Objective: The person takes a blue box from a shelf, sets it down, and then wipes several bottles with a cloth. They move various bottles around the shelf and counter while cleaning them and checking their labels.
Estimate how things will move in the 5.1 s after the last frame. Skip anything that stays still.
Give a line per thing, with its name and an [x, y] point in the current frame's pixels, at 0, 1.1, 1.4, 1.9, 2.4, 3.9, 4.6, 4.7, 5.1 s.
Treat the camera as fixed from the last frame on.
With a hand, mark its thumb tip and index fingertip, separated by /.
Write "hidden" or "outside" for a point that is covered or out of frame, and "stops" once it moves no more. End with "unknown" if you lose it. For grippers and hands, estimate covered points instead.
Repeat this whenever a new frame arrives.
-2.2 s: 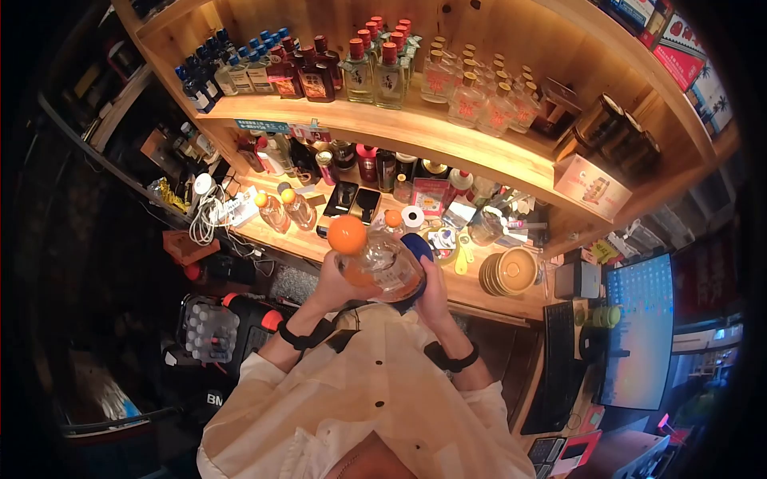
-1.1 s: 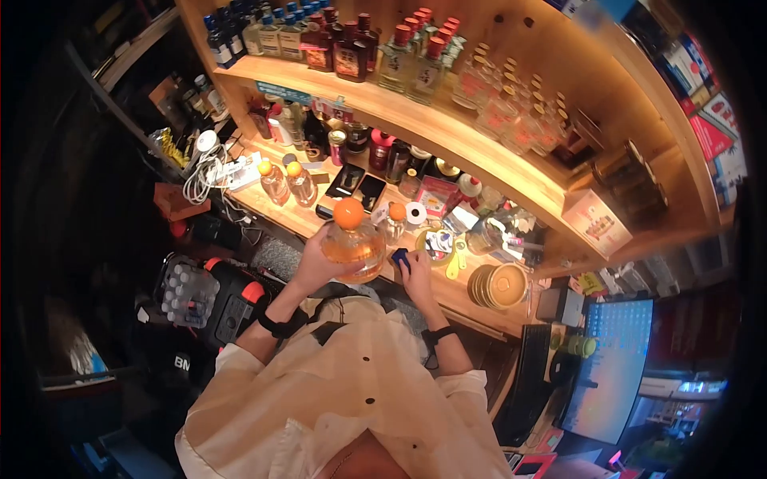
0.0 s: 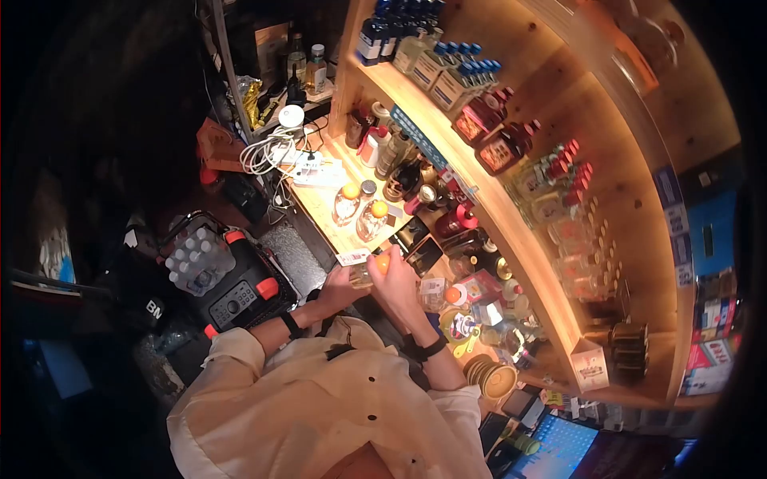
clear bottle with orange cap and tag: [364, 272] [353, 233] [356, 231] [361, 227] stops
round clear bottle with orange cap and label: hidden hidden hidden [660, 52] [660, 52] [528, 305] [466, 361] [471, 365] [476, 358]
left hand: [369, 288]/[361, 262] [354, 252]/[356, 229] [351, 252]/[355, 235] [321, 265]/[325, 263] [323, 274]/[327, 270] [431, 345]/[461, 247] [416, 373]/[432, 322] [420, 375]/[435, 328] [426, 367]/[437, 326]
right hand: [371, 259]/[387, 258] [354, 221]/[366, 211] [357, 221]/[379, 198] [538, 274]/[547, 251] unknown

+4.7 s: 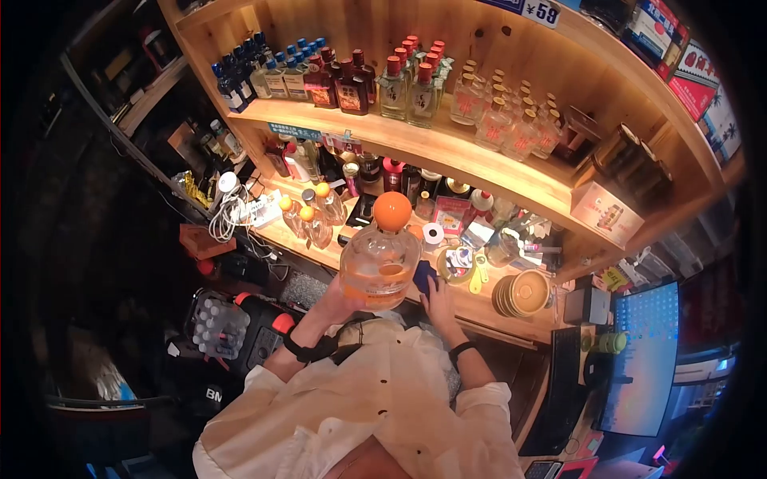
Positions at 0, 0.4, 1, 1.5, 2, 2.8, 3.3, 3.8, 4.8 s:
dark blue cloth: [424, 277] [423, 275] [434, 265] [448, 266] [471, 259] [453, 231] [459, 276] [460, 298] [424, 245]
round clear bottle with orange cap and label: [380, 261] [389, 254] [406, 269] [411, 272] [427, 272] [432, 271] [421, 260] [417, 274] [392, 271]
left hand: [360, 303]/[372, 259] [371, 294]/[376, 257] [397, 308]/[396, 264] [398, 310]/[402, 265] [414, 312]/[409, 252] [397, 255]/[422, 251] [395, 262]/[384, 227] [394, 278]/[388, 249] [403, 299]/[400, 266]
right hand: [423, 292]/[431, 275] [433, 275]/[438, 263] [433, 274]/[444, 244] [449, 272]/[455, 244] [468, 266]/[479, 234] [467, 274]/[468, 238] [413, 276]/[468, 252] [439, 300]/[472, 276] [417, 271]/[422, 239]

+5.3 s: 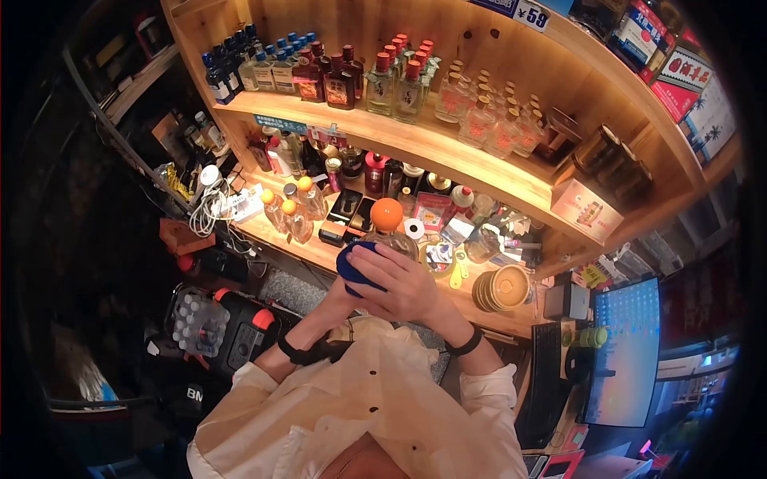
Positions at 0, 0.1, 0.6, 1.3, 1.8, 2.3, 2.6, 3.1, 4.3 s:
dark blue cloth: [358, 266] [370, 264] [360, 288] [418, 272] [403, 266] hidden hidden hidden [402, 268]
round clear bottle with orange cap and label: [387, 248] [386, 245] [379, 247] [352, 259] [342, 284] [374, 281] [358, 277] [331, 250] [314, 242]
left hand: [376, 295]/[375, 259] [374, 291]/[375, 254] [323, 254]/[374, 261] [345, 283]/[350, 250] [337, 301]/[334, 268] [362, 301]/[367, 260] [334, 289]/[339, 262] [275, 211]/[261, 196] [264, 194]/[265, 182]
right hand: [366, 297]/[351, 277] [368, 297]/[356, 276] [364, 308]/[355, 298] [425, 260]/[423, 252] [397, 269]/[404, 254] [366, 250]/[377, 237] [339, 256]/[353, 246] [311, 229]/[325, 223] [293, 222]/[306, 217]

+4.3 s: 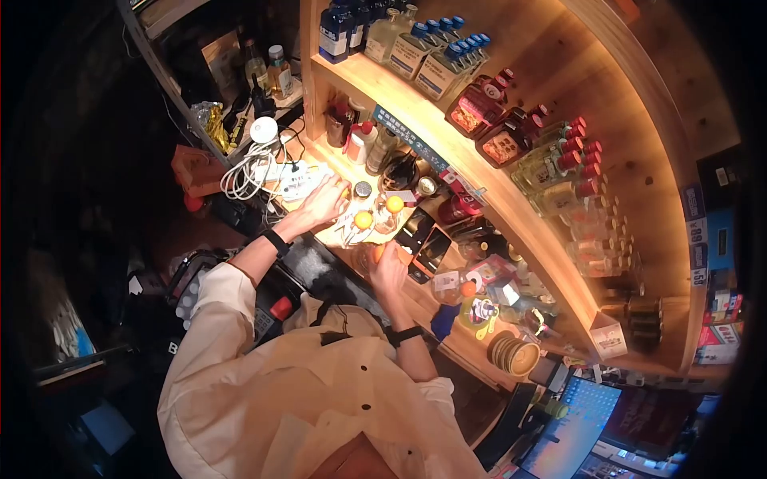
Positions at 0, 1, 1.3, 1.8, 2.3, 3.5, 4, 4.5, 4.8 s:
round clear bottle with orange cap and label: [370, 257] [358, 240] [359, 239] [366, 246] stops
round clear bottle with orange cap and label: hidden hidden hidden outside outside outside [628, 327] [449, 338] [418, 329]
left hand: [342, 198]/[347, 183] [359, 222]/[361, 203] [361, 229]/[362, 199] [464, 196]/[462, 139] [381, 289]/[379, 270] [296, 293]/[295, 282] [451, 318]/[481, 289] [455, 361]/[462, 326] [430, 354]/[435, 322]
right hand: [370, 248]/[386, 247] [362, 248]/[367, 234] [365, 248]/[366, 231] [391, 258]/[409, 234] [705, 283]/[726, 255] unknown

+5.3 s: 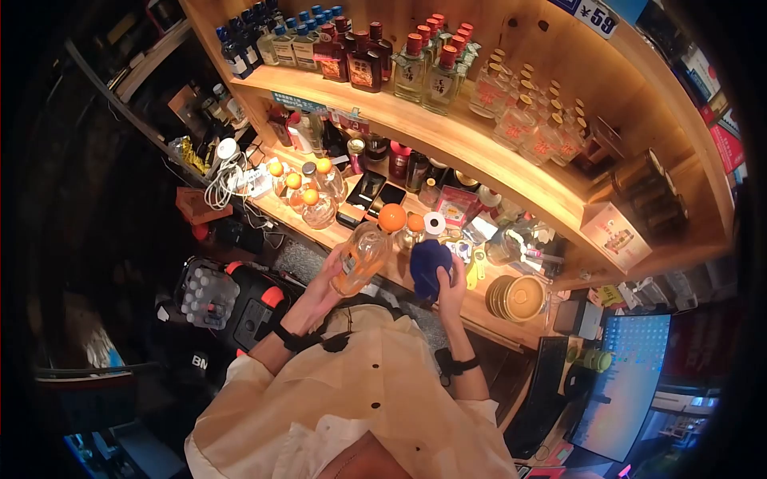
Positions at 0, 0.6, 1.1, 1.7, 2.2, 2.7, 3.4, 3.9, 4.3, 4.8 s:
dark blue cloth: [429, 267] [444, 251] [421, 264] [444, 251] [440, 254] [435, 257] [467, 265] [446, 259] [451, 265] [377, 289]
round clear bottle with orange cap and label: [363, 255] [409, 257] [411, 240] [411, 249] [422, 262] [397, 272] [422, 271] [408, 278] [412, 274] [408, 254]
left hand: [340, 262]/[357, 242] [380, 271]/[401, 240] [381, 266]/[402, 237] [378, 273]/[402, 234] [411, 299]/[405, 237] [376, 288]/[399, 241] [380, 269]/[396, 246] [376, 269]/[405, 266] [395, 296]/[405, 263] [339, 251]/[399, 263]
right hand: [436, 267]/[443, 256] [441, 271]/[445, 242] [401, 289]/[431, 263] [452, 270]/[446, 229] [465, 277]/[447, 243] [437, 308]/[446, 244] [443, 294]/[460, 246] [441, 274]/[435, 249] [434, 292]/[455, 256] [369, 316]/[359, 297]

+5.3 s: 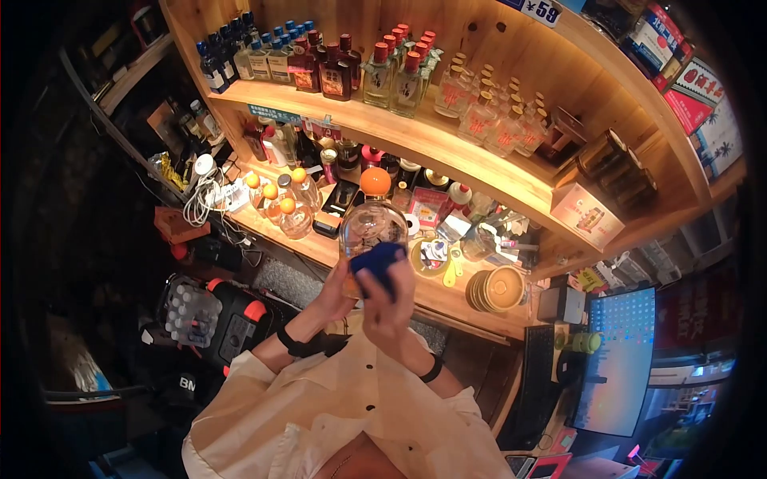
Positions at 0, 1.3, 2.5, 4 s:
dark blue cloth: [376, 267] [385, 282] [392, 282] [392, 282]
round clear bottle with orange cap and label: [374, 235] [336, 228] [345, 269] [318, 190]
left hand: [334, 257]/[374, 254] [351, 257]/[332, 217] [336, 291]/[350, 255] [317, 242]/[304, 178]
right hand: [367, 294]/[366, 270] [398, 271]/[391, 263] [367, 233]/[368, 215] [321, 133]/[348, 126]

